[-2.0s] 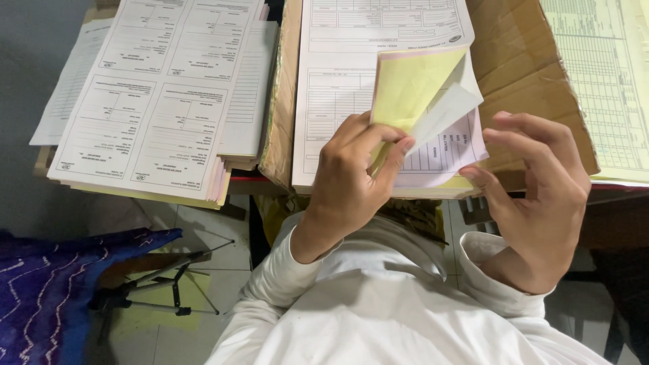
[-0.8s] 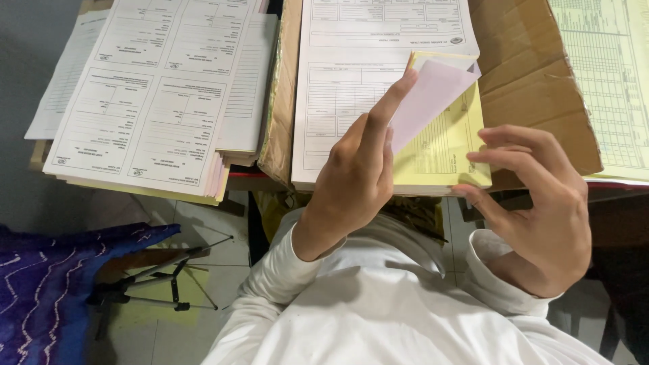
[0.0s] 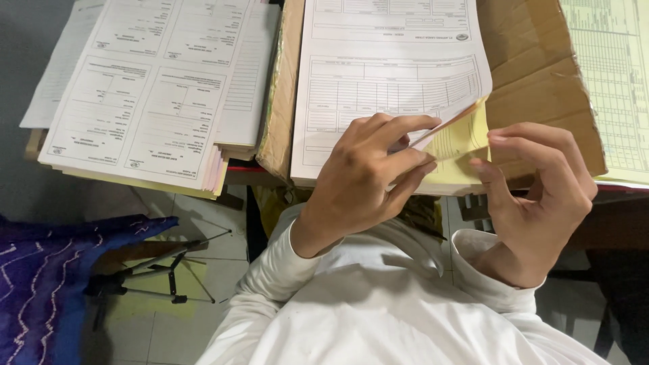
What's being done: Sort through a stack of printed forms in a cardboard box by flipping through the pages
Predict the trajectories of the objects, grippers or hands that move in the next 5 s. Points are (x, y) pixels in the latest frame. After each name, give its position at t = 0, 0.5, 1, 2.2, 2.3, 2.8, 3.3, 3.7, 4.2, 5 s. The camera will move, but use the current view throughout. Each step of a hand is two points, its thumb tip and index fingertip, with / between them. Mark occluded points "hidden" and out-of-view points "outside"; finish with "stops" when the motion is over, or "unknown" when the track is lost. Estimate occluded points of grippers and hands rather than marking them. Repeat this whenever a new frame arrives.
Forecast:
sheaf of white, pink and yellow printed forms: (431, 106) (431, 99) (426, 91) (428, 99) (426, 96) (431, 99) (424, 98) (421, 95) (423, 94) (433, 97)
left hand: (434, 166)/(426, 159) (436, 167)/(419, 161) (392, 126)/(384, 120) (457, 186)/(433, 169) (457, 186)/(440, 168) (438, 171)/(430, 163) (450, 179)/(443, 170) (452, 176)/(440, 169) (389, 122)/(381, 106) (445, 176)/(439, 146)
right hand: (480, 152)/(496, 147) (476, 145)/(503, 121) (479, 149)/(498, 134) (460, 170)/(462, 138) (461, 169)/(460, 140) (465, 172)/(466, 130) (460, 167)/(463, 131) (457, 162)/(461, 129) (462, 164)/(472, 148) (463, 172)/(469, 151)

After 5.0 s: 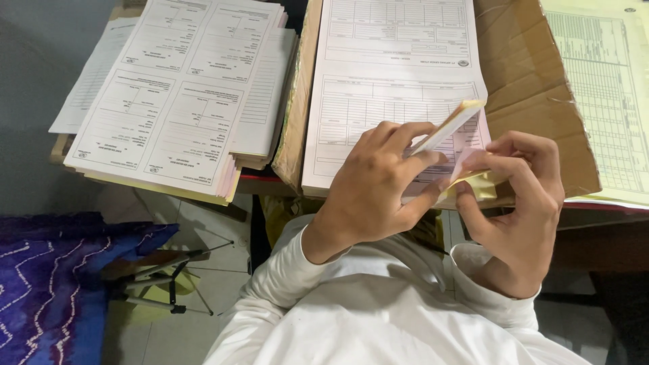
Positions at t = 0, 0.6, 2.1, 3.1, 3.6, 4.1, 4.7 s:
sheaf of white, pink and yellow printed forms: (436, 112) (437, 109) (437, 117) (434, 114) (432, 114) (430, 110) (424, 99)
left hand: (447, 185)/(441, 157) (425, 160)/(447, 129) (437, 169)/(424, 159) (448, 183)/(444, 144) (442, 173)/(432, 172) (436, 172)/(419, 165) (394, 147)/(423, 137)
right hand: (464, 182)/(470, 162) (463, 197)/(457, 154) (486, 160)/(496, 144) (481, 164)/(481, 166) (495, 159)/(486, 151) (472, 157)/(493, 135) (481, 177)/(478, 172)

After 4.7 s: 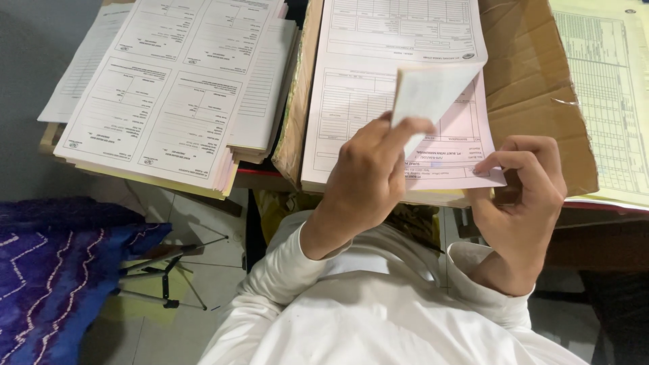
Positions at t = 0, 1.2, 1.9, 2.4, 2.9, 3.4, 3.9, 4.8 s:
sheaf of white, pink and yellow printed forms: (428, 96) (429, 86) (422, 83) (428, 95) (427, 100) (426, 88) (433, 97) (429, 105)
left hand: (397, 144)/(427, 134) (392, 141)/(431, 96) (393, 151)/(421, 113) (404, 172)/(429, 126) (448, 182)/(433, 136) (386, 140)/(424, 116) (412, 164)/(431, 127) (420, 179)/(432, 136)
right hand: (483, 176)/(481, 171) (460, 169)/(489, 127) (423, 214)/(485, 169) (429, 194)/(469, 143) (480, 201)/(493, 142) (447, 201)/(491, 156) (430, 196)/(469, 148) (486, 156)/(476, 156)

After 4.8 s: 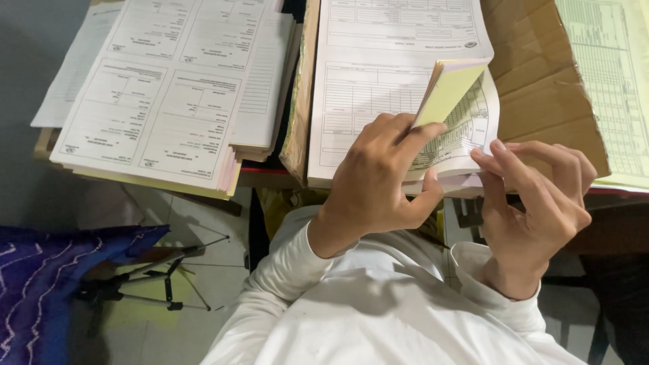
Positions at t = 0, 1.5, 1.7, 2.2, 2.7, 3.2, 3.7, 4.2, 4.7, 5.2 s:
sheaf of white, pink and yellow printed forms: (438, 96) (450, 96) (445, 85) (424, 76) (455, 96) (429, 78) (450, 95) (454, 75) (455, 87) (458, 100)
left hand: (431, 171)/(442, 127) (450, 164)/(441, 153) (432, 143)/(427, 134) (380, 120)/(390, 81) (452, 163)/(452, 131) (388, 141)/(420, 135) (421, 159)/(445, 133) (418, 136)/(440, 94) (425, 150)/(445, 124) (429, 163)/(445, 137)
right hand: (497, 146)/(488, 146) (495, 162)/(489, 167) (500, 162)/(490, 164) (488, 162)/(484, 154) (492, 165)/(471, 155) (492, 168)/(479, 155) (492, 167)/(487, 144) (494, 162)/(533, 114) (445, 193)/(485, 144) (439, 183)/(462, 145)

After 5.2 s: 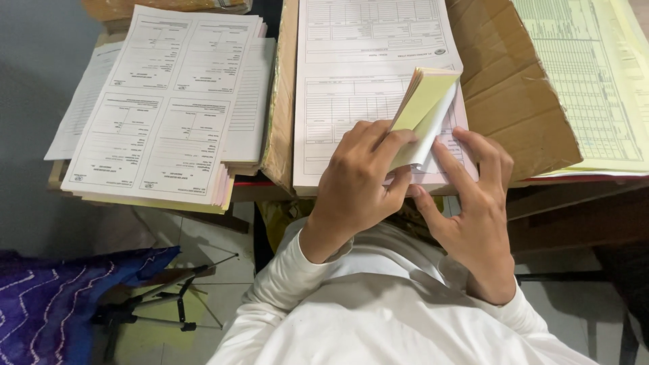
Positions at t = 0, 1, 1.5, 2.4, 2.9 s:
sheaf of white, pink and yellow printed forms: (421, 103) (407, 84) (407, 91) (418, 94) (423, 100)
left hand: (402, 164)/(412, 139) (371, 136)/(396, 108) (376, 144)/(400, 111) (404, 150)/(411, 124) (414, 162)/(415, 130)
right hand: (414, 183)/(431, 145) (432, 181)/(445, 147) (422, 176)/(458, 133) (482, 153)/(474, 156) (473, 136)/(474, 141)

